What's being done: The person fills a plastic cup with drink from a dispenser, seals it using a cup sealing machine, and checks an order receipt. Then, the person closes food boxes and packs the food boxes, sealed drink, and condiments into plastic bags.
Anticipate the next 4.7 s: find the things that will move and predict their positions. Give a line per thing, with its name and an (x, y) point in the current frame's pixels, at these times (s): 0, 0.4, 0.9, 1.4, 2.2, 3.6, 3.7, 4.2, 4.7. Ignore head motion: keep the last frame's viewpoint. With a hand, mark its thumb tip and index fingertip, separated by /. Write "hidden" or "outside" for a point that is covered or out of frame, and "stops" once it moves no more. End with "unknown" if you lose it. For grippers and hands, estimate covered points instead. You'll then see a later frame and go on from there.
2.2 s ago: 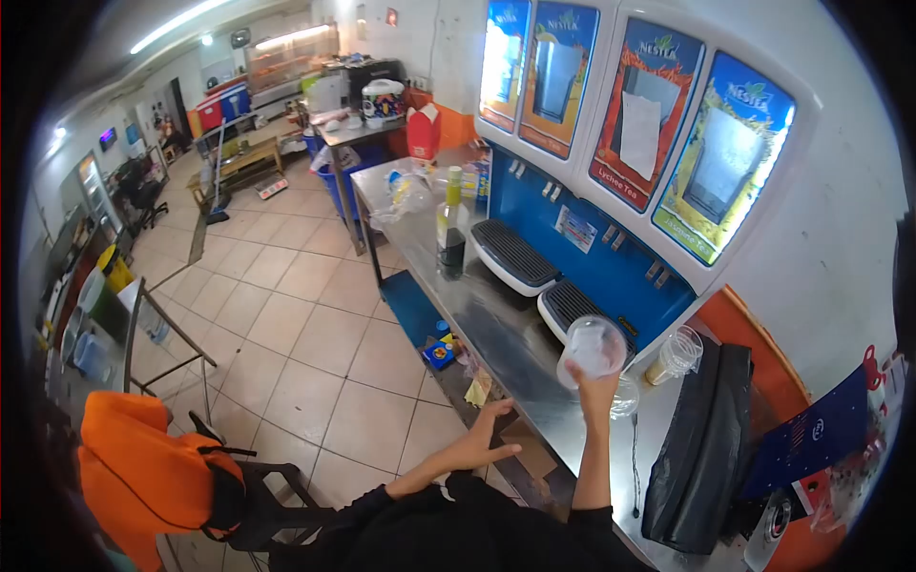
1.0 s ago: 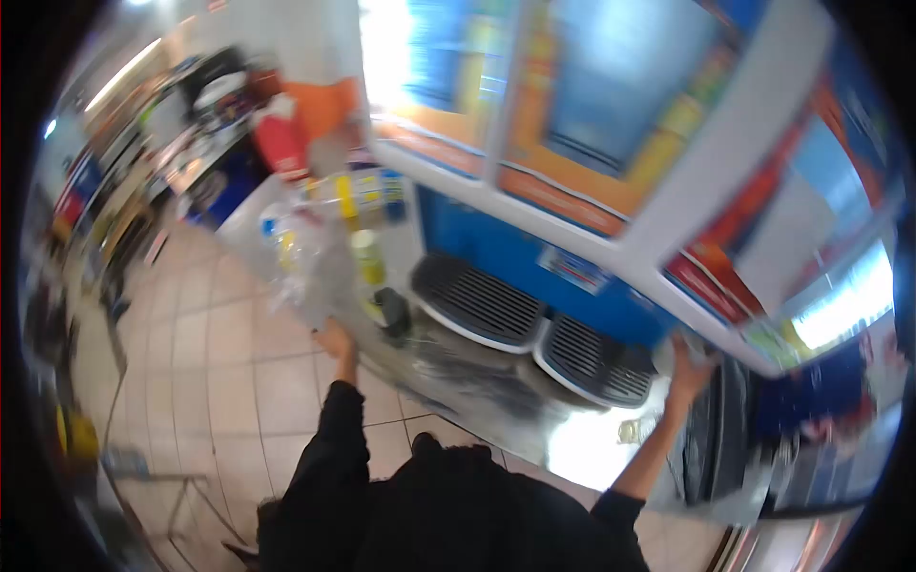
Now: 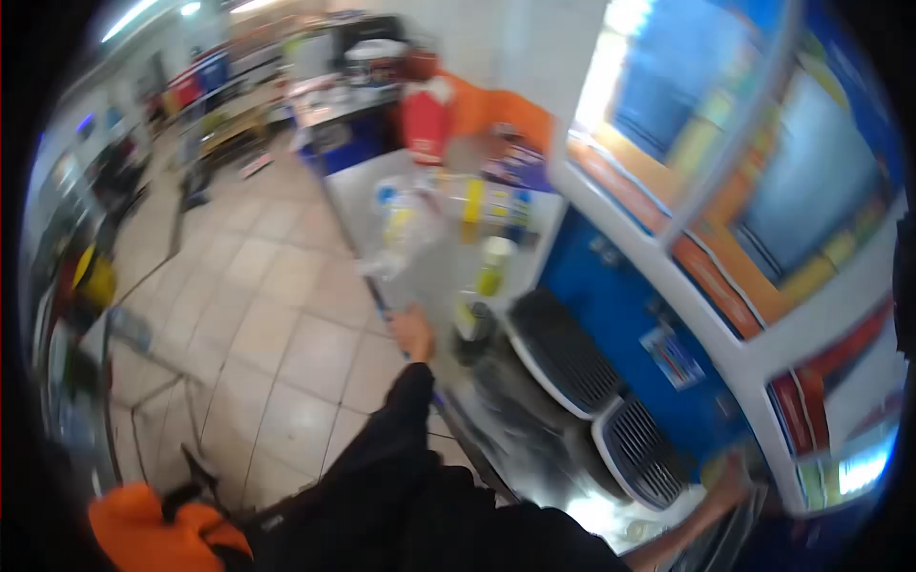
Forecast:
clear plastic drink cup: (727, 469) (732, 469) (733, 468) (734, 467) (733, 467) (733, 465) (733, 466) (737, 469) (745, 466)
left hand: (409, 304)/(382, 314) (409, 301)/(388, 313) (410, 301)/(391, 313) (409, 300)/(389, 313) (410, 300)/(390, 313) (410, 300)/(389, 313) (410, 300)/(390, 313) (415, 301)/(393, 313) (407, 316)/(406, 300)
right hand: (729, 433)/(763, 439) (733, 452)/(765, 459) (735, 447)/(766, 458) (738, 449)/(764, 457) (739, 448)/(766, 456) (734, 445)/(766, 456) (735, 446)/(767, 457) (735, 447)/(761, 457) (734, 460)/(761, 469)

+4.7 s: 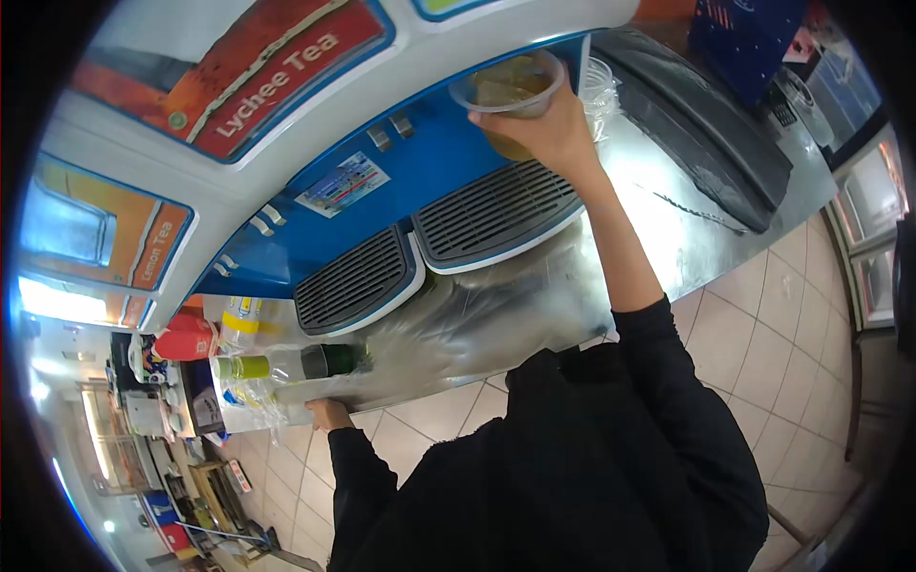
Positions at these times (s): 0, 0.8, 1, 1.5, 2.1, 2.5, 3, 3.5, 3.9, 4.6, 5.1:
clear plastic drink cup: (508, 94) (506, 96) (504, 98) (505, 99) (546, 150) (749, 294) (863, 246) (838, 94) (811, 83) stops
metal sliding tray of the cup sealer: hidden hidden hidden hidden (809, 111) (809, 111) (809, 111) (809, 111) (809, 111) (827, 113) (835, 97)
left hand: (329, 404)/(315, 401) (330, 402)/(312, 402) (329, 405)/(311, 403) (324, 402)/(308, 398) (374, 403)/(356, 404) (752, 362)/(723, 269) (871, 279)/(853, 214) unknown
right hand: (476, 122)/(536, 62) (470, 130)/(528, 62) (469, 130)/(527, 62) (469, 131)/(524, 64) (521, 201)/(565, 113) (744, 356)/(768, 246) (860, 272)/(877, 224) (841, 108)/(844, 80) (814, 94)/(812, 64) (823, 124)/(816, 85) (835, 142)/(830, 110)

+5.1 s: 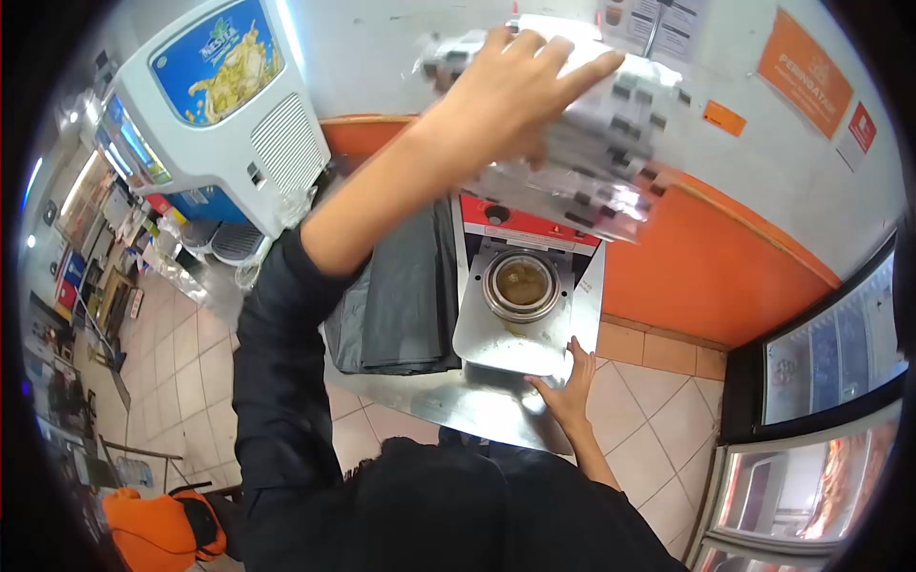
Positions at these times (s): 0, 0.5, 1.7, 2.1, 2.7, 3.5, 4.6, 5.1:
bundle of clear sealing film with black marks: (565, 129) (535, 118) (551, 112) (544, 123) (542, 119) stops
cup sealer lever with black grip: (657, 21) (657, 21) (692, 3) (721, 33) (723, 39) (724, 44) outside outside
left hand: (532, 140)/(614, 71) (540, 223)/(561, 208) (514, 151)/(537, 121) (526, 194)/(530, 186) unknown
right hand: (528, 379)/(576, 338) (535, 350)/(582, 313) outside outside/(723, 11) unknown

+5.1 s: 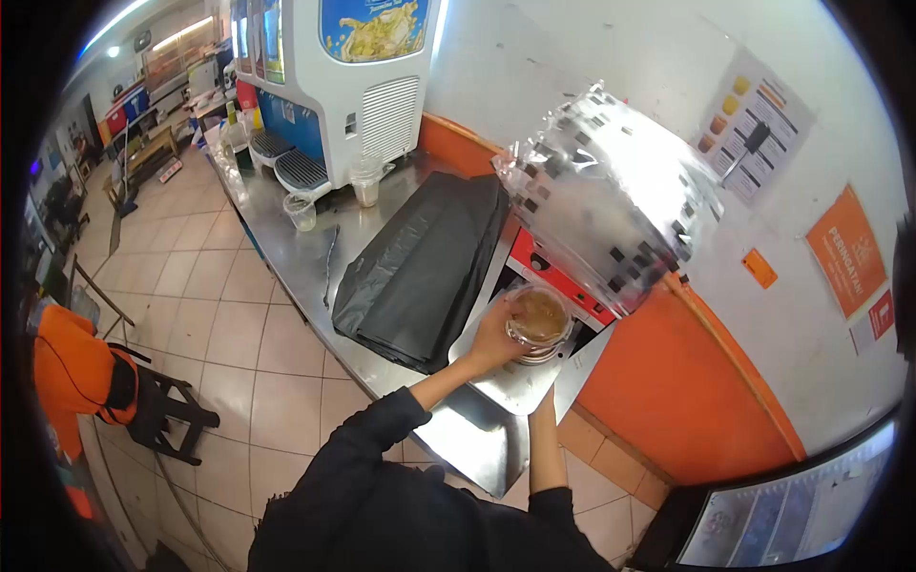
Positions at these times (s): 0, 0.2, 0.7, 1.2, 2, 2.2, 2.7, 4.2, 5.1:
clear plastic drink cup: (538, 317) (469, 297) (187, 315) (148, 260) (119, 195) (118, 177) (105, 172) (75, 179) (76, 169)
left hand: (535, 345)/(524, 314) (489, 336)/(465, 297) (222, 346)/(206, 323) (166, 285)/(161, 275) (128, 204)/(124, 208) (125, 186)/(122, 187) (111, 179)/(108, 184) (78, 183)/(77, 185) (78, 172)/(77, 174)
right hand: (544, 358)/(531, 345) (556, 405)/(549, 399) (238, 359)/(236, 304) (170, 288)/(172, 269) (129, 209)/(130, 201) (126, 190)/(127, 183) (111, 179)/(110, 176) (80, 182)/(80, 183) (79, 173)/(79, 174)

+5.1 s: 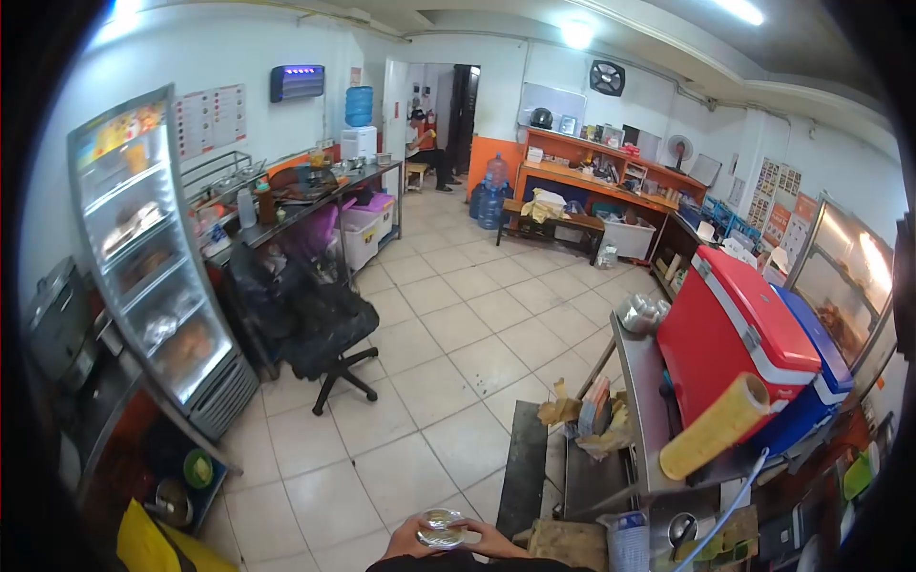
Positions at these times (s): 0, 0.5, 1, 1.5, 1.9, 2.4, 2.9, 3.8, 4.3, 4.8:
clear plastic drink cup: (441, 529) (510, 329) (536, 255) (600, 229) (629, 229) (670, 239) (744, 261) (751, 272) stops
white paper order receipt: hidden hidden hidden hidden (715, 254) (715, 254) (715, 254) (713, 254) (708, 247) (692, 207)
left hand: (448, 546)/(430, 528) (508, 337)/(503, 325) (540, 258)/(532, 252) (596, 232)/(597, 228) (626, 232)/(628, 229) (665, 234)/(670, 233) (699, 241)/(700, 241) (713, 247)/(715, 248) (697, 225)/(699, 228) (694, 202)/(695, 205)
right hand: (454, 547)/(450, 527) (516, 337)/(522, 326) (542, 261)/(544, 256) (598, 231)/(604, 230) (625, 224)/(632, 225) (668, 238)/(676, 238) (742, 260)/(748, 260) (727, 245)/(731, 247) (714, 238)/(714, 242) (699, 208)/(700, 207)

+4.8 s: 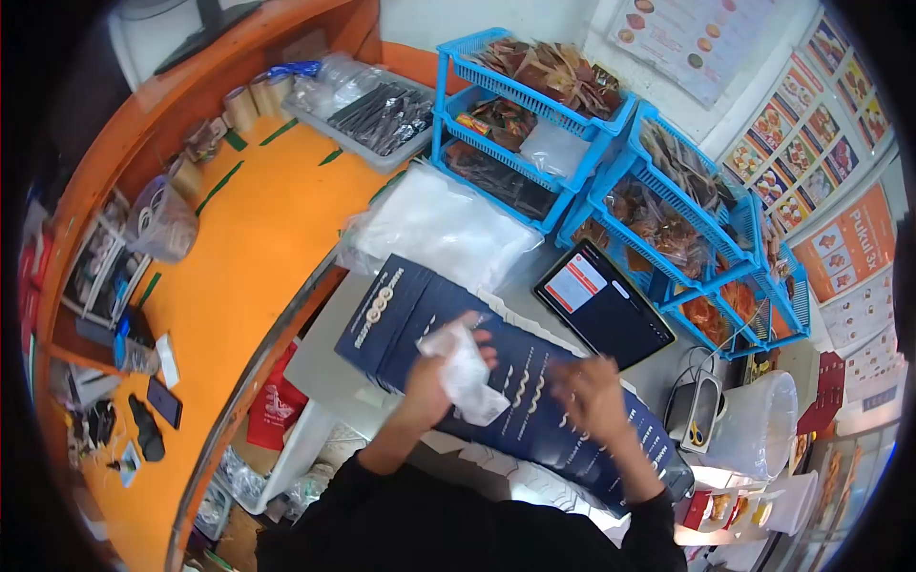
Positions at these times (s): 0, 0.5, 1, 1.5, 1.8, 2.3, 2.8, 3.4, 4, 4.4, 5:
white paper order receipt: (464, 372) (359, 290) (340, 276) (346, 330) (348, 331) (429, 381) (648, 499) (640, 510) stops
stack of flat blue food cartons: (522, 386) (522, 386) (522, 386) (502, 393) (500, 392) (527, 412) stops
light blue pen: hidden hidden hidden hidden hidden hidden (707, 417) (712, 433) (717, 450) (663, 524) (679, 517)
left hand: (455, 342)/(473, 319) (338, 259)/(368, 250) (326, 247)/(358, 247) (346, 298)/(368, 303) (346, 285)/(366, 289) (433, 382)/(435, 345) (656, 504)/(666, 477) (636, 525)/(656, 498) (642, 521)/(653, 490) stops
right hand: (554, 395)/(551, 370) (570, 324)/(563, 303) (612, 327)/(616, 310) (658, 470)/(645, 460) (632, 484)/(624, 475) (659, 494)/(661, 492) (691, 486)/(692, 482) (691, 396)/(687, 398) (731, 449)/(728, 452) (664, 509)/(659, 514) (676, 513)/(692, 500)

